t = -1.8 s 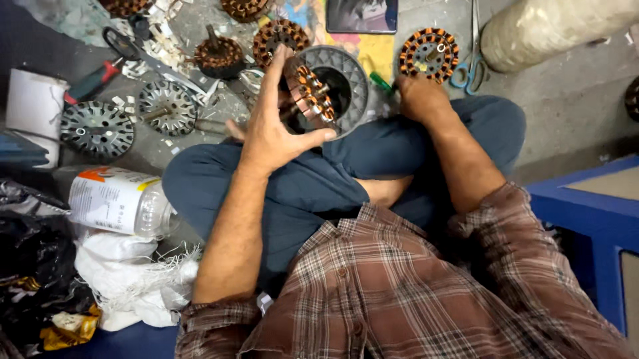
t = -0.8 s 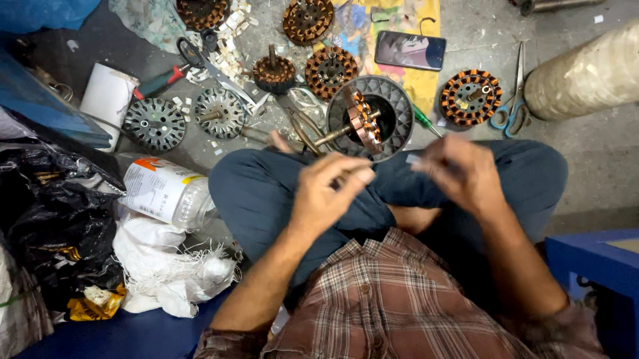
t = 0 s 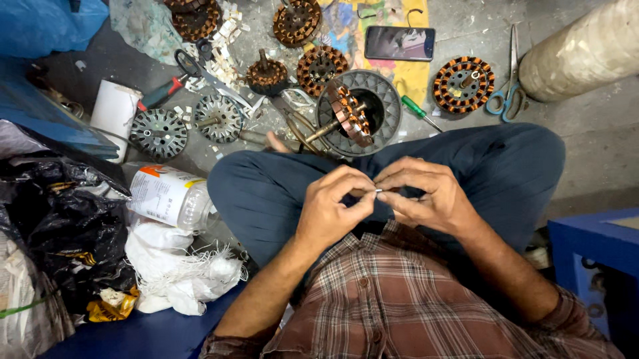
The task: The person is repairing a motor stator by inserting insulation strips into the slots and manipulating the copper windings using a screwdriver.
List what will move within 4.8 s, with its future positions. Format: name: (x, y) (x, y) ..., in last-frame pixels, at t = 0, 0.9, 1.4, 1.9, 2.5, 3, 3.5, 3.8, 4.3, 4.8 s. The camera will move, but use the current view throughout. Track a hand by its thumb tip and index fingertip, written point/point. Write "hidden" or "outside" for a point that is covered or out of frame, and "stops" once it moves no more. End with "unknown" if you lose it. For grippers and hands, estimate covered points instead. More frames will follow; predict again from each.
copper-wound stator with shaft: (350, 115) (358, 107) (359, 105) (360, 111) (358, 111) (359, 115) (358, 113) (357, 114) (354, 118) (355, 110)
small white insulation strip: (377, 190) (371, 119) (369, 112) (366, 116) hidden hidden (361, 113) (360, 115) hidden hidden
left hand: (373, 194)/(371, 187) (355, 126)/(344, 72) (359, 124)/(350, 77) (353, 120)/(352, 82) (357, 120)/(353, 83) (353, 119)/(345, 81) (345, 122)/(345, 113) (345, 122)/(346, 117) (344, 118)/(341, 115) (337, 115)/(334, 106)
right hand: (383, 203)/(383, 187) (380, 125)/(377, 112) (377, 119)/(381, 111) (374, 127)/(377, 115) (377, 126)/(375, 113) (371, 120)/(366, 109) (370, 110)/(367, 106) (367, 113)/(362, 110) (365, 114)/(366, 108) (392, 101)/(393, 86)

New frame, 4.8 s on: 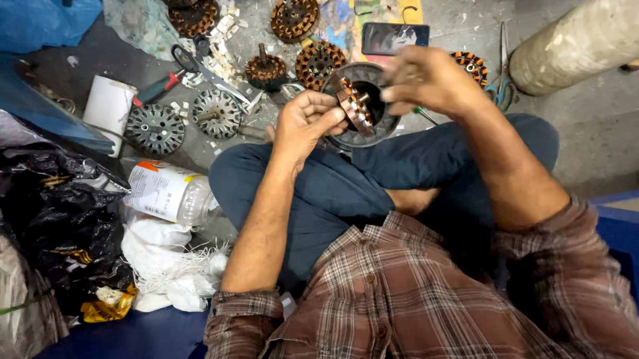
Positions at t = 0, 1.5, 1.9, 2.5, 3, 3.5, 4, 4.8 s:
copper-wound stator with shaft: (353, 106) (377, 105) (356, 104) (354, 103) (355, 105) (354, 105) stops
green-handled screwdriver: (421, 112) (421, 112) (421, 112) (447, 81) (417, 110) (400, 103) (411, 108) (404, 129)
left hand: (336, 111)/(333, 102) (382, 147)/(365, 56) (381, 141)/(334, 64) (348, 121)/(337, 78) (349, 120)/(340, 82) (350, 119)/(343, 84) (347, 117)/(339, 83) (353, 126)/(334, 99)
right hand: (391, 97)/(391, 82) (425, 113)/(425, 104) (424, 114)/(428, 102) (429, 92)/(444, 75) (388, 116)/(411, 99) (370, 112)/(392, 93) (378, 114)/(401, 99) (373, 118)/(386, 117)

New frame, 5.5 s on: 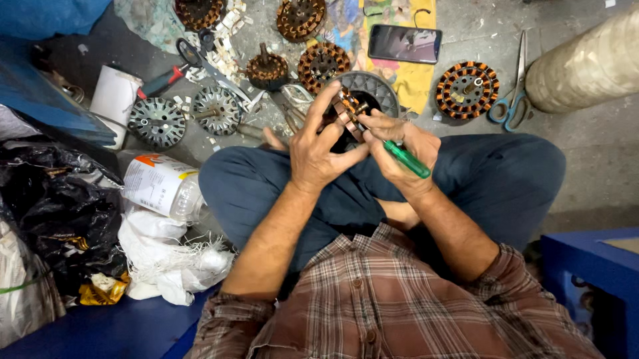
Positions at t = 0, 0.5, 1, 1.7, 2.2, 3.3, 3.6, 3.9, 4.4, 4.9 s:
green-handled screwdriver: (393, 150) (396, 122) (378, 117) (381, 85) (427, 63) (418, 112) stops
small white insulation strip: hidden hidden hidden hidden hidden hidden (396, 157) (381, 180) (386, 180) (382, 195)
left hand: (367, 140)/(349, 115) (371, 140)/(348, 118) (370, 141)/(348, 118) (374, 143)/(349, 118) (374, 142)/(349, 113) (320, 109)/(309, 99) (373, 172)/(370, 160) (377, 183)/(375, 178) (382, 185)/(378, 177) (378, 196)/(372, 190)
right hand: (367, 130)/(379, 132) (371, 120)/(391, 108) (362, 115)/(377, 100) (365, 105)/(377, 75) (411, 96)/(421, 73) (412, 126)/(414, 123) (413, 159)/(409, 143) (391, 185)/(390, 165) (395, 186)/(393, 176) (387, 195)/(391, 185)

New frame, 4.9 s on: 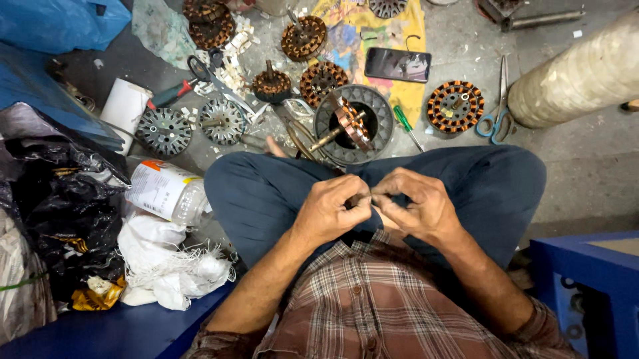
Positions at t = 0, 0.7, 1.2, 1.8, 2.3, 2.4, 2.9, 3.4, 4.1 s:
small white insulation strip: (371, 198) (360, 124) (355, 121) hidden hidden hidden (355, 122) (355, 127) hidden
left hand: (368, 200)/(362, 194) (345, 135)/(336, 90) (345, 133)/(336, 91) (341, 132)/(339, 97) (347, 132)/(341, 95) (346, 132)/(341, 96) (341, 131)/(328, 106) (346, 138)/(339, 131) (343, 131)/(341, 127)
right hand: (377, 199)/(380, 189) (367, 134)/(366, 119) (362, 131)/(363, 120) (364, 137)/(362, 126) (368, 130)/(363, 123) (366, 130)/(363, 120) (363, 127)/(359, 116) (362, 127)/(358, 122) (363, 124)/(351, 111)

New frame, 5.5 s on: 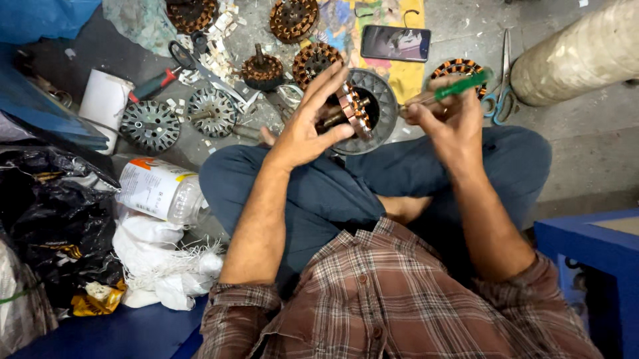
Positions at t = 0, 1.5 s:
green-handled screwdriver: (444, 92) (407, 130)
right hand: (416, 107)/(436, 86) (379, 124)/(402, 118)

